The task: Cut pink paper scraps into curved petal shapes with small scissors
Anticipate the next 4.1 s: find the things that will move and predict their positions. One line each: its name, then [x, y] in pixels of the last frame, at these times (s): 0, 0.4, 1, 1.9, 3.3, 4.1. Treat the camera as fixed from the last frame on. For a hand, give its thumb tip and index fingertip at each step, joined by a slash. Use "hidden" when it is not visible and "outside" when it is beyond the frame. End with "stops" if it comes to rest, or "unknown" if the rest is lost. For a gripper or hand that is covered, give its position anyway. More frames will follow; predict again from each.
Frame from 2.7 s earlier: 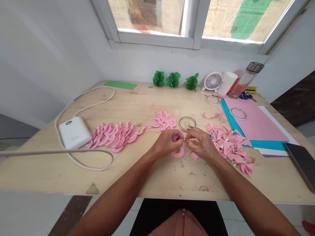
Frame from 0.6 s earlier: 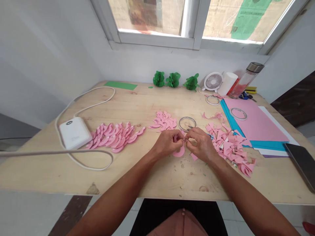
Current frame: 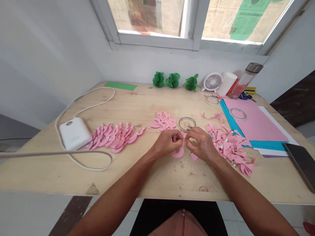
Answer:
curved pink paper cutout: [180, 150] [180, 150] [180, 145] [183, 137] [181, 140] [180, 143]
left hand: [179, 143]/[181, 144] [179, 142]/[181, 144] [182, 133]/[182, 136] [181, 130]/[182, 123] [181, 135]/[187, 136] [182, 137]/[189, 139]
right hand: [189, 140]/[186, 142] [190, 139]/[187, 141] [189, 138]/[184, 138] [189, 137]/[183, 138] [191, 135]/[188, 137] [190, 134]/[190, 136]

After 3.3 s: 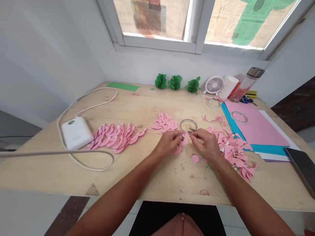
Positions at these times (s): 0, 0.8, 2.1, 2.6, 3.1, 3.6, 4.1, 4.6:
left hand: [183, 137]/[189, 138] [184, 139]/[190, 141] [185, 139]/[185, 142] stops

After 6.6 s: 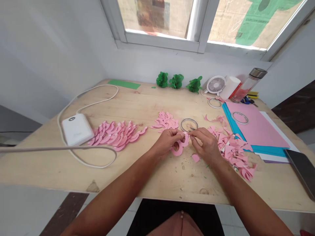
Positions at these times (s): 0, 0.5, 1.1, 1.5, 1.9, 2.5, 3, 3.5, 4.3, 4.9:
curved pink paper cutout: [181, 144] [182, 143] [183, 144] [182, 144] [183, 145] [183, 145] [184, 142] [185, 142] [186, 139] [186, 136]
left hand: [187, 135]/[185, 141] [187, 134]/[187, 140] [188, 136]/[188, 140] [188, 136]/[188, 141] [188, 136]/[186, 142] [188, 137]/[187, 142] [188, 137]/[190, 138] [189, 141]/[188, 141] [189, 139]/[190, 136] [188, 139]/[188, 136]
right hand: [192, 137]/[187, 136] [193, 136]/[190, 137] [191, 138]/[190, 140] [192, 139]/[190, 140] [192, 139]/[191, 141] [192, 140]/[190, 141] [192, 139]/[192, 139] [192, 137]/[192, 137] [191, 136]/[192, 141] [193, 135]/[194, 138]

